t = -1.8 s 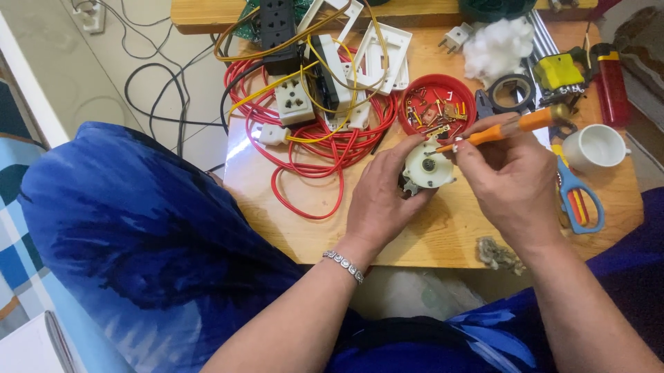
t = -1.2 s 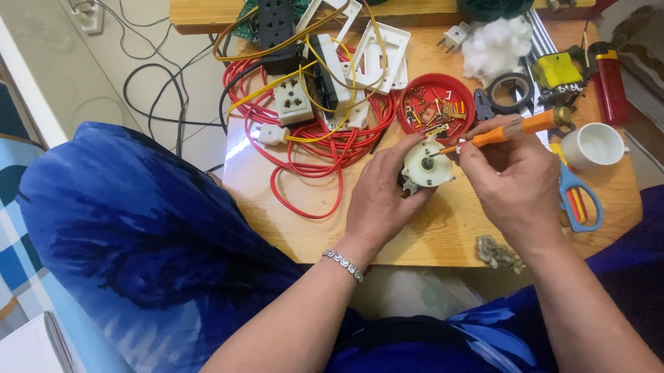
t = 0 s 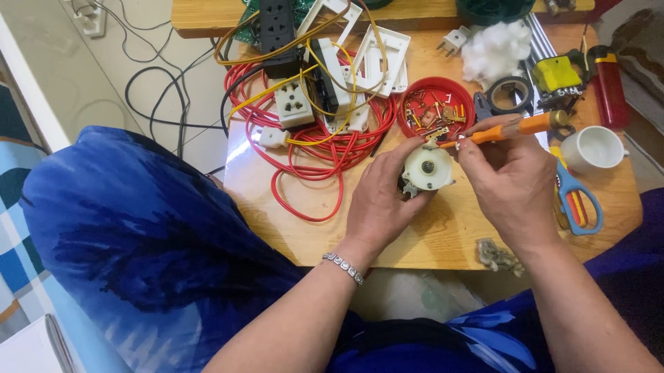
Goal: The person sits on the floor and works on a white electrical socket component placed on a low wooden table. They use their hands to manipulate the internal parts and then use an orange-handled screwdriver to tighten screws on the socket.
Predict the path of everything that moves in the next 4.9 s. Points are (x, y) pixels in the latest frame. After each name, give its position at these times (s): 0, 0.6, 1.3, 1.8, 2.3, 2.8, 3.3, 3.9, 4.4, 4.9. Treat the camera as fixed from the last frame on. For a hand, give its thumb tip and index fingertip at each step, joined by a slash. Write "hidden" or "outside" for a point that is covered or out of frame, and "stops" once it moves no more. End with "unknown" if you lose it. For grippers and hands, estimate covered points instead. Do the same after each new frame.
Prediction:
orange-handled screwdriver: (506, 131) (504, 131) (498, 126) (484, 109) (475, 102) (476, 106) (472, 103) (482, 106) (478, 105) (478, 110)
right hand: (465, 145)/(468, 132) (462, 143)/(464, 129) (459, 142)/(461, 128) (452, 134)/(456, 123) (444, 130)/(451, 118) (440, 130)/(450, 117) (445, 137)/(445, 123) (439, 133)/(451, 128) (444, 130)/(453, 121) (448, 133)/(450, 105)

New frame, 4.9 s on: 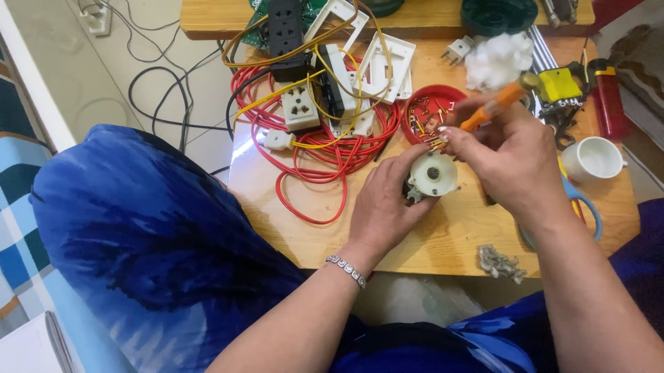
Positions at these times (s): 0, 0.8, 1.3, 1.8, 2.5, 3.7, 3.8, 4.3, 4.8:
orange-handled screwdriver: (485, 114) (489, 110) (489, 110) (546, 98) (501, 133) (493, 133) (492, 136) (495, 147) (498, 152)
right hand: (454, 136)/(457, 109) (461, 132)/(461, 113) (459, 132)/(463, 117) (502, 114)/(510, 106) (472, 150)/(477, 141) (460, 155)/(465, 140) (457, 158)/(464, 144) (456, 165)/(462, 157) (465, 180)/(459, 160)

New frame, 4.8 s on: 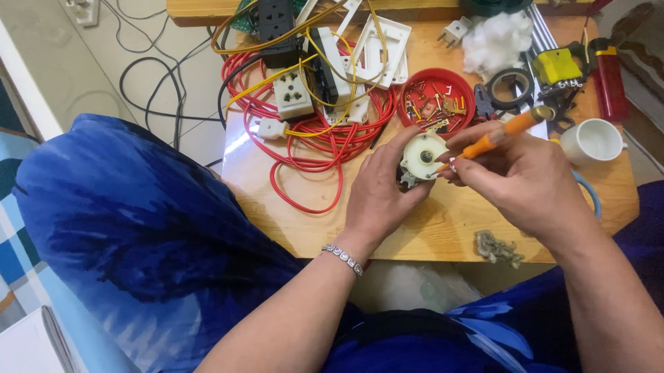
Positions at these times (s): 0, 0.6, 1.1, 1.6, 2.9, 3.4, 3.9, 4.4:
white round electrical component with metal body: (423, 159) (423, 160) (423, 158) (425, 160) (429, 141) (418, 150) (418, 154) (421, 156)
orange-handled screwdriver: (492, 140) (480, 135) (481, 141) (490, 143) (500, 153) (490, 162) (480, 168) (460, 191)
left hand: (428, 186)/(416, 129) (427, 188)/(417, 128) (426, 189)/(413, 127) (427, 188)/(415, 130) (411, 178)/(398, 139) (378, 133)/(380, 133) (401, 122)/(386, 122) (414, 130)/(391, 123)
right hand: (459, 168)/(453, 149) (449, 164)/(452, 145) (454, 172)/(444, 155) (447, 165)/(454, 165) (458, 141)/(461, 126) (449, 145)/(449, 134) (444, 153)/(445, 136) (471, 201)/(460, 143)

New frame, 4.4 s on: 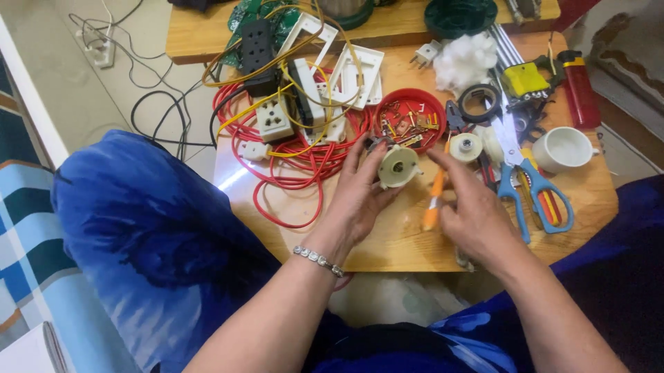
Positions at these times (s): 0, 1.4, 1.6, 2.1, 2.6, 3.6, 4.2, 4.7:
white round electrical component with metal body: (395, 165) (385, 157) (384, 157) (386, 157) (386, 157) (384, 159) stops
orange-handled screwdriver: (435, 197) (406, 198) (405, 198) (405, 199) (403, 204) (402, 208) stops
left hand: (382, 140)/(366, 134) (371, 138)/(351, 129) (371, 140)/(352, 130) (375, 143)/(350, 130) (374, 147)/(351, 130) (373, 149)/(351, 127) (364, 143)/(352, 129) (362, 142)/(350, 128)
right hand: (446, 207)/(432, 150) (409, 208)/(405, 188) (408, 208)/(404, 191) (409, 210)/(405, 195) (417, 205)/(400, 198) (408, 200)/(390, 203) stops

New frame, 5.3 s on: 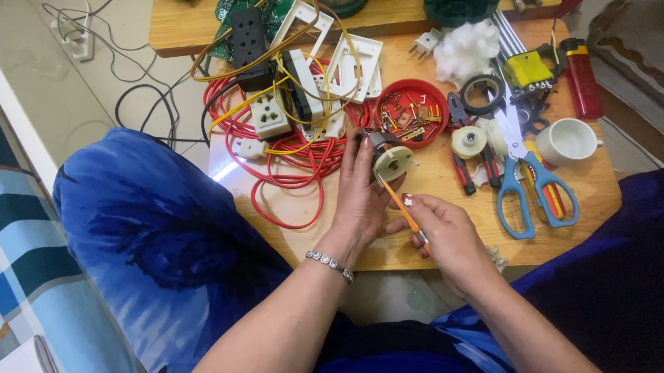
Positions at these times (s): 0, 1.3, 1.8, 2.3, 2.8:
orange-handled screwdriver: (405, 212) (427, 193) stops
right hand: (411, 201)/(394, 209) (434, 200)/(426, 192) stops

